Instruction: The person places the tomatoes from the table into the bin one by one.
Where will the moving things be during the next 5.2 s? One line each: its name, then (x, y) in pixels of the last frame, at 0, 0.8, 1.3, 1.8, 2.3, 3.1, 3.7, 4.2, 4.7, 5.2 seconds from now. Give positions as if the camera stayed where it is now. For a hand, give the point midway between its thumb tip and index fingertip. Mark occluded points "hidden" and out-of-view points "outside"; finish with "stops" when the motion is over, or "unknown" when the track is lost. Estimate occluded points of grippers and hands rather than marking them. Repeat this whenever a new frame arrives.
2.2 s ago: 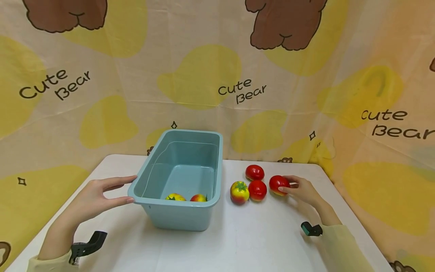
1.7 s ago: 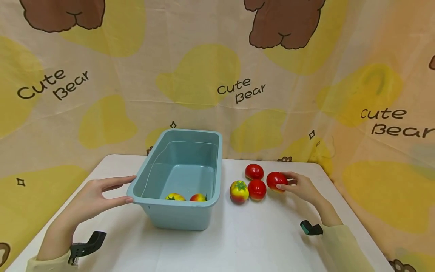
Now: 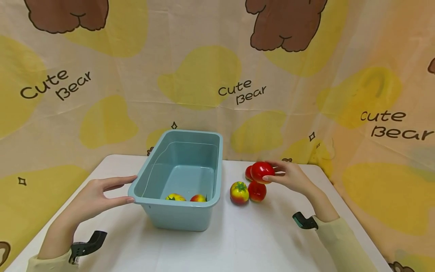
red and yellow tomato: (262, 173) (253, 167) (246, 163) (238, 160) (230, 157) (214, 153) (205, 174) stops
right hand: (262, 171) (252, 164) (246, 162) (238, 159) (229, 155) (214, 151) (207, 152) (217, 154) (228, 157) (236, 162)

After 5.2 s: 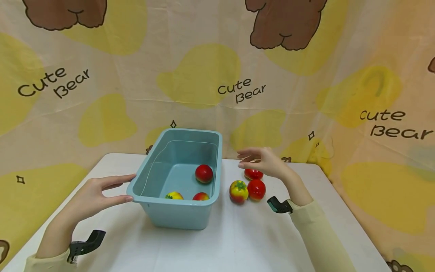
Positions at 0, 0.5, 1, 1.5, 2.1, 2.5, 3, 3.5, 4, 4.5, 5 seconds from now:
right hand: (236, 161) (242, 169) (250, 174) (256, 179) (261, 182) (261, 185) (257, 186) (254, 186) (254, 186) (256, 186) (258, 187)

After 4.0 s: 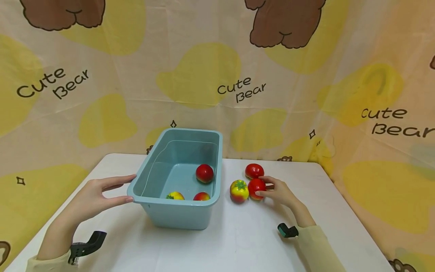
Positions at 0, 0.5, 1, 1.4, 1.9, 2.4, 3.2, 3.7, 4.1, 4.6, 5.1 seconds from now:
red tomato: (257, 189) (259, 189) (261, 189) (263, 189) (264, 187) (264, 185) (261, 182) (258, 179) (256, 176) (252, 173) (246, 170)
right hand: (255, 186) (257, 186) (259, 186) (261, 185) (263, 184) (263, 182) (260, 179) (257, 177) (255, 174) (251, 171) (246, 167)

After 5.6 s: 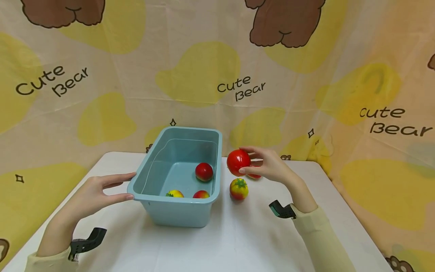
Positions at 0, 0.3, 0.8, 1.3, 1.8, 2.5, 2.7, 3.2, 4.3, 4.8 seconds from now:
red tomato: (239, 162) (232, 159) (225, 154) (216, 151) (207, 149) (186, 166) stops
right hand: (238, 161) (232, 157) (224, 152) (215, 148) (206, 145) (206, 145) (212, 147) (226, 153) (237, 167) (240, 174)

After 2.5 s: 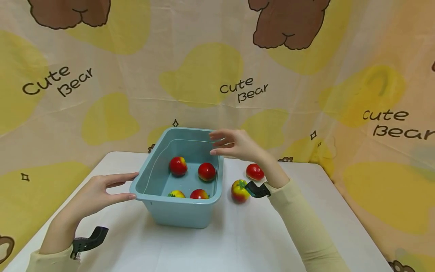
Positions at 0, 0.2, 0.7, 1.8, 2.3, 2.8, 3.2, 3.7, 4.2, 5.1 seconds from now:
right hand: (209, 145) (214, 148) (228, 154) (239, 168) (242, 175) (244, 180) (244, 183) (243, 186) (239, 187) (239, 188)

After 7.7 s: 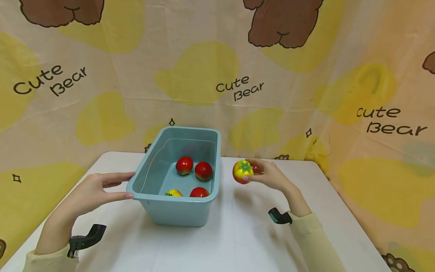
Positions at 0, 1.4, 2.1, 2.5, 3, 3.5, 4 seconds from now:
yellow-topped tomato with green stem: (243, 172) (235, 154) (224, 149) (214, 146) (202, 144) (195, 145) (187, 160)
right hand: (242, 170) (235, 152) (223, 147) (213, 144) (202, 141) (194, 142) (189, 143)

